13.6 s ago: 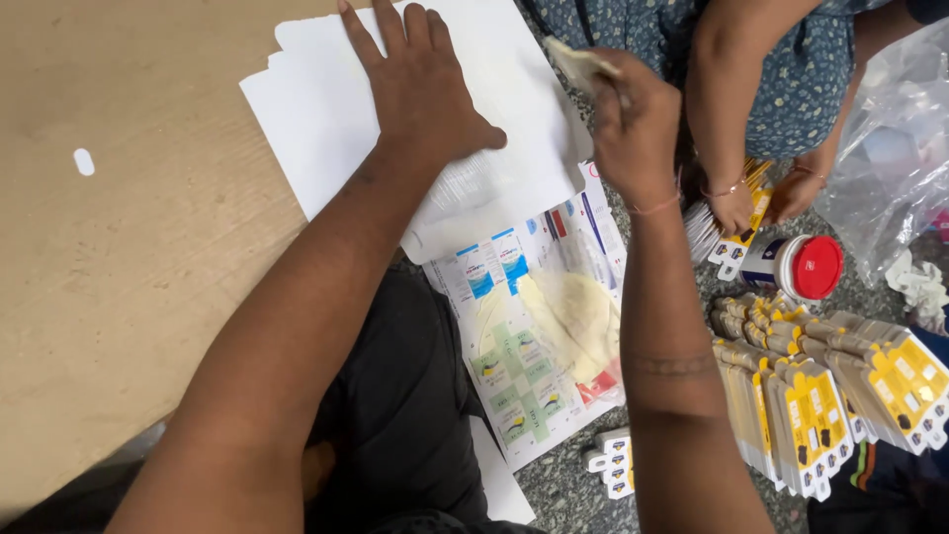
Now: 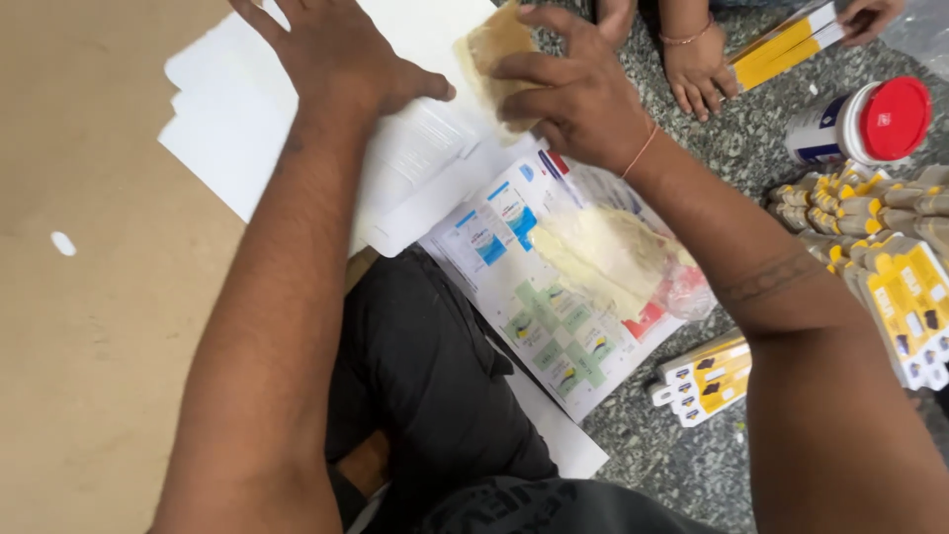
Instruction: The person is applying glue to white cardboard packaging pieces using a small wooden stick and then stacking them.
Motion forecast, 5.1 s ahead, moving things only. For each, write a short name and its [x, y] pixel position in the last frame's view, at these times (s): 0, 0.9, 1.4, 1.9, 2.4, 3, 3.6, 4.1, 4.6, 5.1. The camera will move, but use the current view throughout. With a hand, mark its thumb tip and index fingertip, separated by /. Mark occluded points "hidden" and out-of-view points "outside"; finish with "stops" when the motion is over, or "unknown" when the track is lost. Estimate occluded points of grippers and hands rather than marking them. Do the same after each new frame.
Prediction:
flat tan glue spreader: [497, 62] outside outside [591, 306] [599, 394] [578, 393] stops
stack of white cardboard blanks: [341, 111] [341, 111] [341, 111] [341, 111] [463, 115] [345, 104] [306, 129] [187, 258] [113, 376] [120, 388]
right hand: [533, 108]/[520, 113] [609, 33]/[586, 35] outside [586, 277]/[580, 272] [568, 314]/[591, 304] [431, 120]/[436, 120] [366, 168]/[402, 105] [314, 220]/[335, 151] [227, 287]/[217, 249] [227, 297]/[236, 266]

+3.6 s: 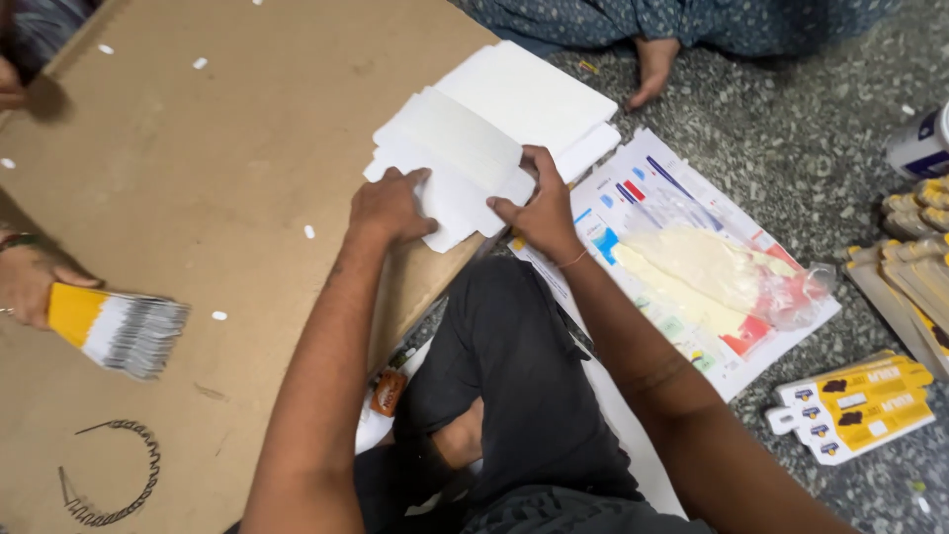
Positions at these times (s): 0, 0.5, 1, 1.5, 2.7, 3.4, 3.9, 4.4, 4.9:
stack of white cardboard blanks: [445, 168] [367, 246] [320, 331] [322, 336] [308, 464] outside outside outside outside
bundle of yellow and white flat cartons: [113, 326] [113, 326] [113, 326] [113, 326] [113, 326] [113, 326] [113, 326] [114, 322] [77, 367]
left hand: [433, 232]/[422, 170] [361, 261]/[284, 216] [354, 348]/[245, 322] [351, 350]/[233, 329] [302, 493]/[303, 431] outside outside [148, 294]/[39, 372] [106, 355]/[76, 354]
right hand: [490, 201]/[517, 151] [450, 239]/[467, 189] [390, 293]/[387, 266] [390, 299]/[397, 275] [377, 346]/[360, 323] [365, 304]/[373, 292] [366, 304]/[370, 299] [368, 307]/[368, 303] [352, 325]/[354, 316]

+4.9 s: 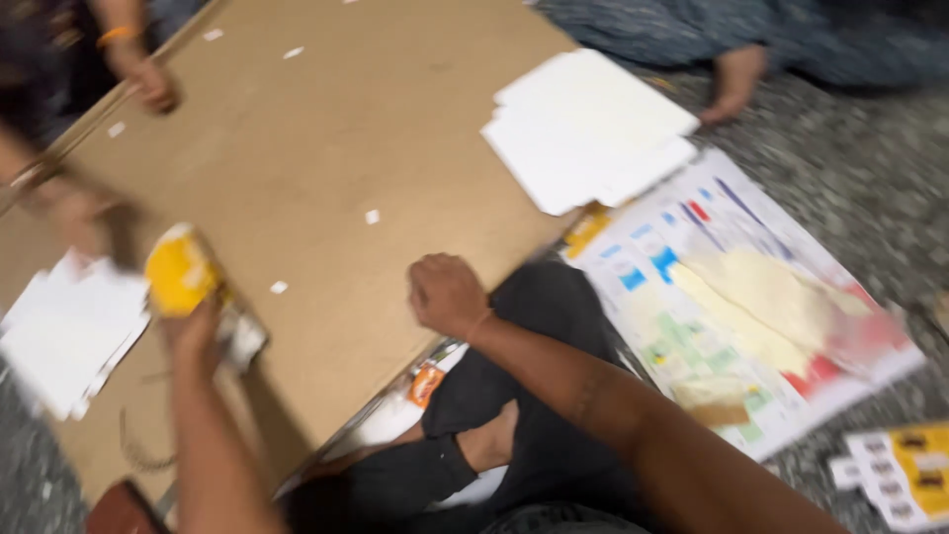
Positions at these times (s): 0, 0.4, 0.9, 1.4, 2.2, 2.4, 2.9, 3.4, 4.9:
stack of white cardboard blanks: [590, 131] [590, 131] [590, 131] [590, 131] [590, 131] [645, 90] [642, 91] [628, 107] [399, 414]
left hand: [221, 287]/[200, 283] [485, 374]/[488, 352] [559, 428]/[567, 405] [490, 459]/[492, 440] [544, 172]/[552, 152] [599, 128]/[603, 95] [606, 146]/[608, 89] [602, 150]/[604, 93] [360, 450]/[363, 444]
right hand: [414, 293]/[417, 286] [426, 286]/[427, 283] [436, 283]/[434, 276] [443, 266]/[440, 257] [742, 101]/[739, 100] [739, 102]/[746, 102] [736, 104]/[742, 102] [701, 128]/[715, 115] [472, 371]/[470, 337]

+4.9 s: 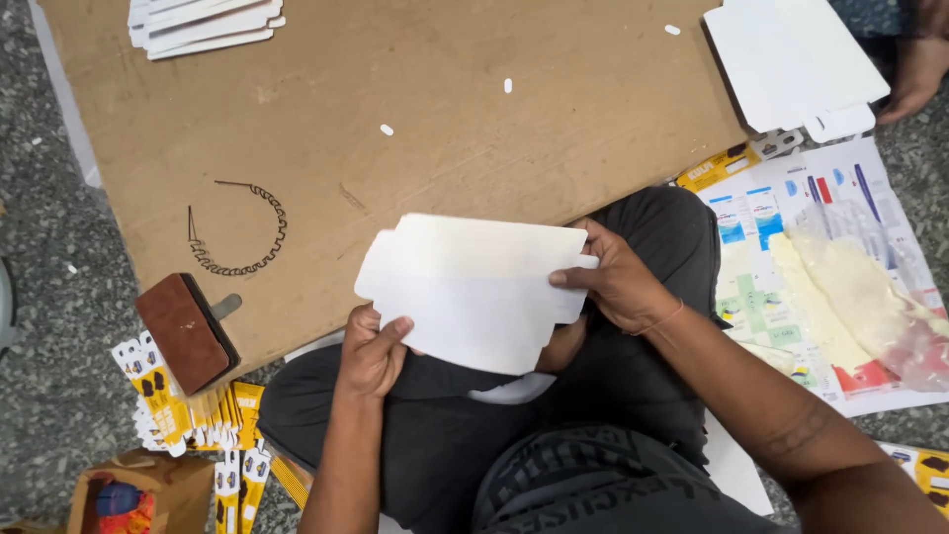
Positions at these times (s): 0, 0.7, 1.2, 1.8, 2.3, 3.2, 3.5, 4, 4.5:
stack of white cardboard blanks: [474, 291] [490, 284] [491, 290] [516, 266] outside outside stops
stack of white cardboard blanks: [796, 62] [796, 62] [796, 62] [796, 62] [796, 62] [796, 62] [798, 107] [658, 141] [644, 187]
left hand: [411, 315]/[416, 310] [419, 322]/[424, 304] [428, 323]/[419, 285] [430, 294]/[426, 269] [558, 25]/[558, 22] [575, 168]/[561, 136] [561, 202]/[554, 175] [622, 144]/[559, 65] [665, 179]/[589, 100]
right hand: [553, 277]/[560, 245] [555, 274]/[569, 244] [566, 286]/[572, 257] [587, 256]/[617, 220] [724, 218]/[739, 213] [897, 154]/[871, 157] [886, 138]/[882, 145] [757, 154]/[768, 137] [733, 192]/[736, 181]

